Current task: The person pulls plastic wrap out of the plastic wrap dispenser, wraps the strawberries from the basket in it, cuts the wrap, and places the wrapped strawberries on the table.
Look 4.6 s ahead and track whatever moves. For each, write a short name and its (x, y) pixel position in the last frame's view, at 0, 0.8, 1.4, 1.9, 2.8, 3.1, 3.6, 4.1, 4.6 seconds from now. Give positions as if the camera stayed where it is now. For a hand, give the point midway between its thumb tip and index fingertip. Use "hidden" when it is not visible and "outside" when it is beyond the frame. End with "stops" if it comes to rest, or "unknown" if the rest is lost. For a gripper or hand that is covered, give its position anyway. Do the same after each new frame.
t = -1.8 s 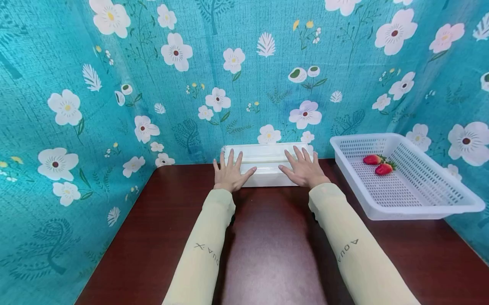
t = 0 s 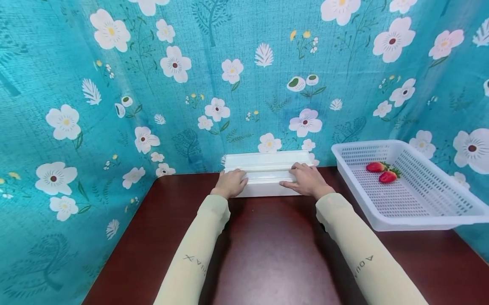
left hand: (251, 177) (245, 176) (244, 173) (243, 173) (239, 175) (239, 174) (237, 171) stops
right hand: (290, 178) (290, 177) (295, 174) (304, 172) (304, 172) (306, 174) (312, 176) (313, 173) (315, 172)

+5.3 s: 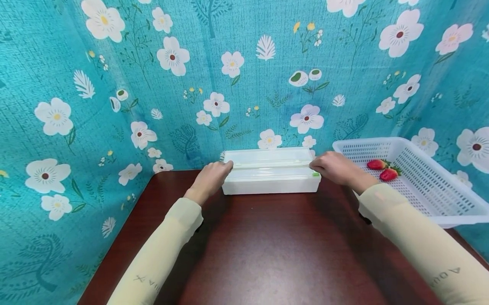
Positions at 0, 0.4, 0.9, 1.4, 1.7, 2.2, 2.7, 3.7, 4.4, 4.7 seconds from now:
clear plastic wrap sheet: (270, 173) (272, 173) (272, 172) (272, 173) (273, 173) (273, 173) (272, 177) (274, 185) (274, 182) (274, 180)
left hand: (232, 172) (231, 174) (231, 177) (230, 178) (231, 180) (229, 185) (227, 193) (228, 206) (227, 201) (226, 200)
right hand: (319, 172) (321, 173) (321, 175) (321, 172) (321, 171) (324, 175) (328, 186) (333, 198) (335, 194) (337, 192)

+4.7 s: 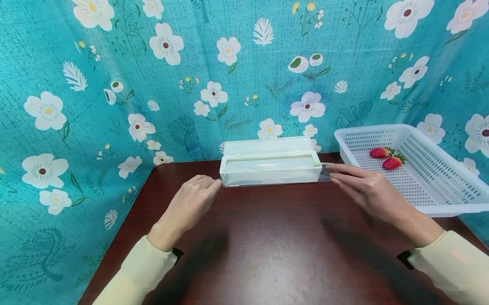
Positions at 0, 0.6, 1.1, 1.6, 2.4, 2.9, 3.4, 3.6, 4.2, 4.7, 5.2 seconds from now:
clear plastic wrap sheet: (272, 173) (272, 176) (272, 179) (273, 187) (274, 201) (275, 209) (274, 214) stops
left hand: (224, 193) (222, 197) (221, 202) (220, 211) (220, 231) (223, 242) (225, 251) (228, 251) (229, 251) (231, 252) (233, 255)
right hand: (336, 184) (338, 186) (342, 194) (345, 208) (344, 238) (336, 252) (335, 253) (334, 254) (332, 253) (332, 255) (331, 259)

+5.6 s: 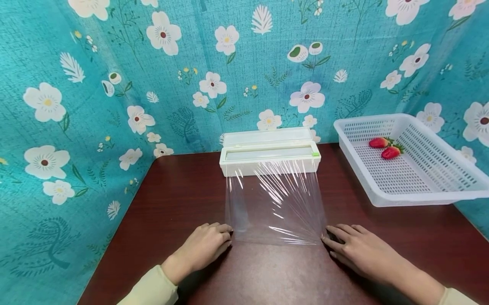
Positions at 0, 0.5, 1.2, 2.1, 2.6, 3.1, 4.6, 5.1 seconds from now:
left hand: (233, 243) (234, 241) (232, 244) (237, 229) (239, 226) (241, 224) (242, 212) (242, 210)
right hand: (329, 247) (330, 249) (330, 245) (323, 230) (321, 227) (318, 226) (313, 212) (313, 210)

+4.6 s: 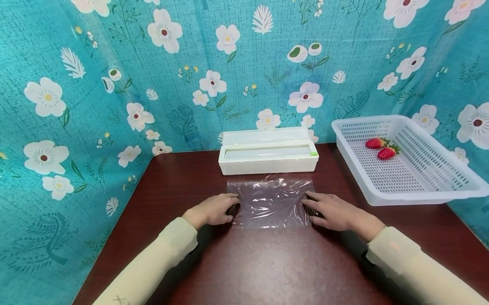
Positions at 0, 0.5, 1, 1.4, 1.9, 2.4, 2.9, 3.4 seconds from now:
left hand: (241, 210) (241, 208) (239, 210) (237, 210) (236, 209) (236, 210) (233, 188) (233, 162)

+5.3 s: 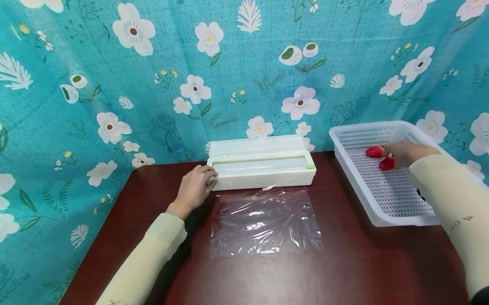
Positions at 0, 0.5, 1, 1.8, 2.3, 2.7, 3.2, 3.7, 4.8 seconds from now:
red strawberry: hidden hidden (391, 155) (367, 155) (324, 182) (296, 205) (277, 220) (275, 224) (270, 218)
left hand: (221, 180) (221, 179) (221, 177) (225, 180) (254, 194) (271, 211) (276, 224) (276, 228) (270, 223)

